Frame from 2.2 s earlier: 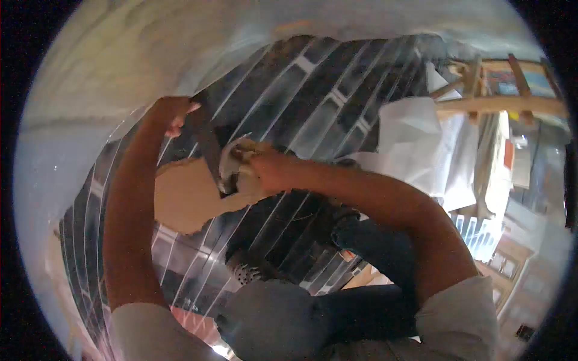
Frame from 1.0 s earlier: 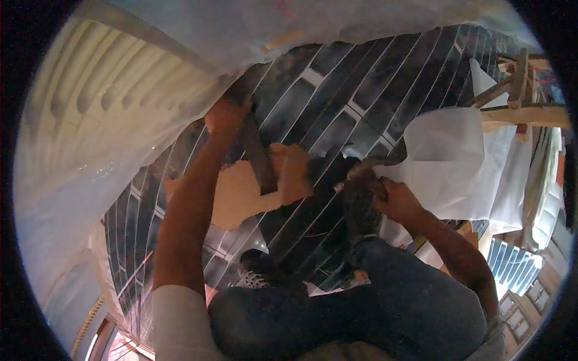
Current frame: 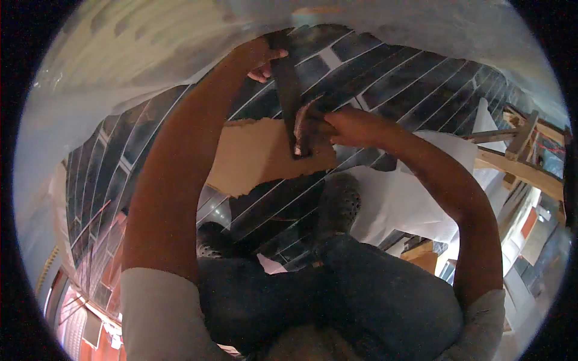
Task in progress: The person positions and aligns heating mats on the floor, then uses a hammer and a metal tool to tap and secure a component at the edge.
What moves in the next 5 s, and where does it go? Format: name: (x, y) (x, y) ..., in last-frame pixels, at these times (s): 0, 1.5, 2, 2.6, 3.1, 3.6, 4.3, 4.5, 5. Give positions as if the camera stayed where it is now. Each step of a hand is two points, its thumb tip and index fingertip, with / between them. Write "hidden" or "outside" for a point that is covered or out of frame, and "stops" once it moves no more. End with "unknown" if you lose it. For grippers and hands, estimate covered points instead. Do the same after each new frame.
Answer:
claw hammer with wooden handle: (323, 126) (357, 91) (336, 122) (345, 143) (355, 134) (384, 127) (389, 117) (386, 118) (412, 137)
flat dark metal bar: (289, 95) (298, 99) (302, 96) (299, 101) (295, 95) (326, 88) (335, 85) stops
left hand: (287, 52)/(273, 54) (299, 57)/(281, 66) (304, 64)/(283, 80) (293, 66)/(274, 81) (286, 68)/(270, 81) (327, 62)/(313, 61) (368, 53)/(379, 49) (373, 51)/(384, 49) (393, 41)/(399, 38)
right hand: (330, 142)/(319, 124) (342, 102)/(342, 91) (338, 130)/(339, 119) (342, 157)/(345, 144) (344, 153)/(347, 140) (367, 147)/(362, 132) (363, 143)/(360, 131) (358, 143)/(356, 132) (374, 112)/(376, 113)

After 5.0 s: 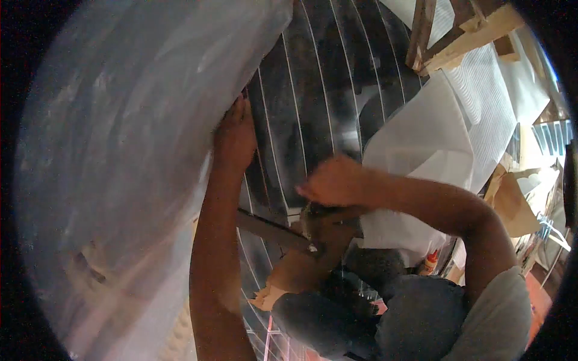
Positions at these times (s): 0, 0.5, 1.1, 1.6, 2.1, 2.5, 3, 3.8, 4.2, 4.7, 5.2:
claw hammer with wooden handle: (336, 216) (336, 216) (336, 216) (336, 216) (336, 216) (336, 216) (336, 216) (336, 216) (336, 216) (336, 216) (376, 175)
flat dark metal bar: (264, 229) (264, 229) (264, 229) (264, 229) (265, 226) (272, 219) (282, 207) (277, 177) stops
torn brown cardboard piece: (305, 264) (305, 264) (305, 264) (305, 264) (305, 264) (305, 264) (305, 264) (313, 263) (317, 243) (322, 233) (318, 232)
left hand: (248, 115)/(247, 98) (255, 114)/(251, 93) (248, 122)/(249, 98) (248, 137)/(248, 117) (246, 204)/(236, 215) (250, 194)/(237, 200) (250, 168)/(252, 183) (315, 252)/(287, 250) (325, 225)/(299, 221) (326, 226)/(293, 226) (327, 221)/(298, 220)
right hand: (315, 192)/(321, 182) (277, 99)/(255, 86) (255, 76)/(245, 61) (229, 69)/(227, 52) (241, 73)/(239, 47) (248, 95)/(244, 66) (248, 84)/(237, 58) (262, 56)/(250, 32) (264, 60)/(253, 31) (337, 114)/(340, 88) (379, 142)/(373, 127)

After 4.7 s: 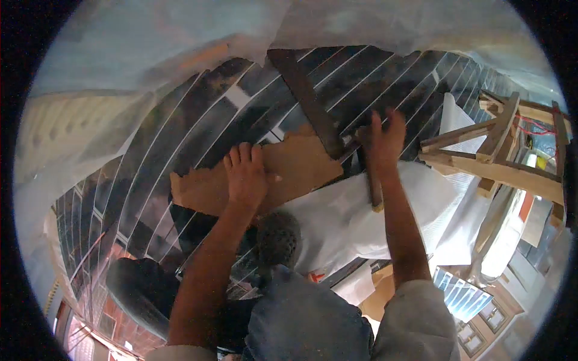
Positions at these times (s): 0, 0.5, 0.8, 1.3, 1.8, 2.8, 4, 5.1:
claw hammer with wooden handle: (372, 167) (378, 159) (351, 159) (346, 169) (321, 178) (339, 128) (343, 128) (341, 105)
flat dark metal bar: (305, 99) (305, 99) (305, 99) (305, 99) (305, 99) (295, 107) (297, 116) (295, 117)
torn brown cardboard piece: (266, 176) (268, 171) (263, 174) (281, 166) (285, 170) stops
left hand: (274, 175)/(255, 147) (279, 171)/(264, 147) (287, 169)/(275, 144) (294, 149)/(288, 131) (304, 61)/(322, 52) (275, 81)/(325, 53) (280, 79)/(327, 55) (280, 79)/(323, 47)
right hand: (369, 117)/(384, 108) (368, 158)/(372, 147) (343, 165)/(339, 153) (332, 173)/(329, 159) (313, 180)/(316, 171) (328, 149)/(324, 135) (334, 126)/(332, 108) (343, 125)/(336, 116)

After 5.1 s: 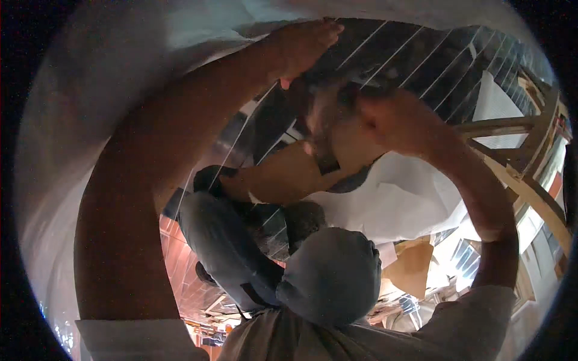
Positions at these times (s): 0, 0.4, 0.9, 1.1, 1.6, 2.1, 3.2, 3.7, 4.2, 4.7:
claw hammer with wooden handle: (352, 108) (330, 136) (332, 85) (351, 136) (347, 119) (359, 135) (324, 156) (325, 156) (334, 162) (313, 162)
flat dark metal bar: (305, 113) (301, 106) (306, 127) (306, 114) (304, 108) (302, 113) (290, 102) (290, 102) (271, 59) (224, 84)
left hand: (283, 65)/(327, 22) (279, 74)/(330, 28) (276, 57)/(330, 34) (291, 78)/(338, 36) (282, 85)/(338, 37) (278, 80)/(330, 35) (336, 23)/(350, 10) (331, 62)/(338, 43) (319, 86)/(307, 61) (267, 107)/(257, 84)
right hand: (356, 131)/(347, 120) (336, 145)/(340, 131) (340, 115)/(339, 100) (334, 138)/(329, 125) (350, 131)/(345, 116) (354, 143)/(348, 130) (317, 158)/(333, 143) (314, 164)/(324, 158) (328, 156)/(336, 133) (304, 164)/(297, 142)

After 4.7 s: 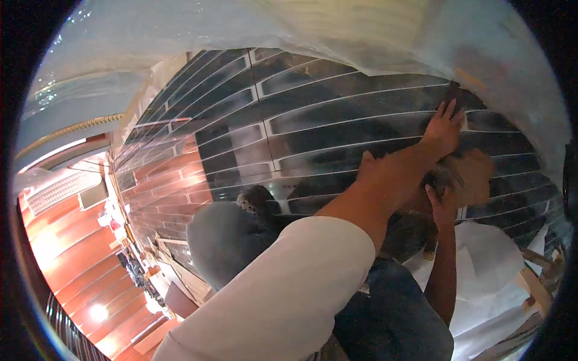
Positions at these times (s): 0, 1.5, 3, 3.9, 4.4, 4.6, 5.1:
claw hammer with wooden handle: (438, 199) (391, 177) (397, 155) (426, 114) (462, 123) (397, 155) (405, 143)
flat dark metal bar: (451, 97) (381, 115) (381, 115) (375, 119) (372, 116) (376, 117) (369, 122)
left hand: (457, 136)/(462, 119) (407, 89)/(395, 77) (423, 94)/(437, 99) (422, 89)/(442, 91) (418, 93)/(439, 94) (417, 103)/(438, 103) (412, 109)/(431, 108)
right hand: (431, 194)/(439, 176) (381, 177)/(395, 168) (396, 171)/(404, 161) (421, 127)/(426, 125) (440, 114)/(449, 117) (402, 155)/(411, 154) (403, 157)/(411, 151)

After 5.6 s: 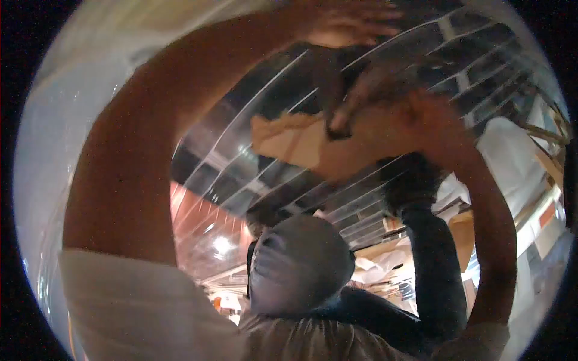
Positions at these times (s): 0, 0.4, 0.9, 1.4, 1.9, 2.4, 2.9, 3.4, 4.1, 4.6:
claw hammer with wooden handle: (397, 95) (400, 91) (437, 79) (434, 91) (363, 115) (354, 113) (354, 133) (358, 155) (349, 158) (355, 155)
flat dark metal bar: (327, 81) (319, 93) (316, 96) (313, 98) (308, 94) (297, 99) (299, 100) (280, 87) stops
large translucent plastic sheet: (95, 54) (95, 54) (95, 54) (95, 54) (95, 54) (95, 54) (95, 54) (95, 54) (86, 81) (88, 72)
left hand: (384, 13)/(407, 15) (375, 19)/(395, 17) unknown
right hand: (424, 81)/(427, 86) (400, 118)/(396, 99) (401, 90)/(414, 77) (417, 80)/(433, 78) (370, 114)/(385, 101) (367, 111)/(375, 100) (350, 150)/(356, 134) (346, 155)/(352, 149) (338, 157)/(347, 158) (348, 156)/(353, 154)

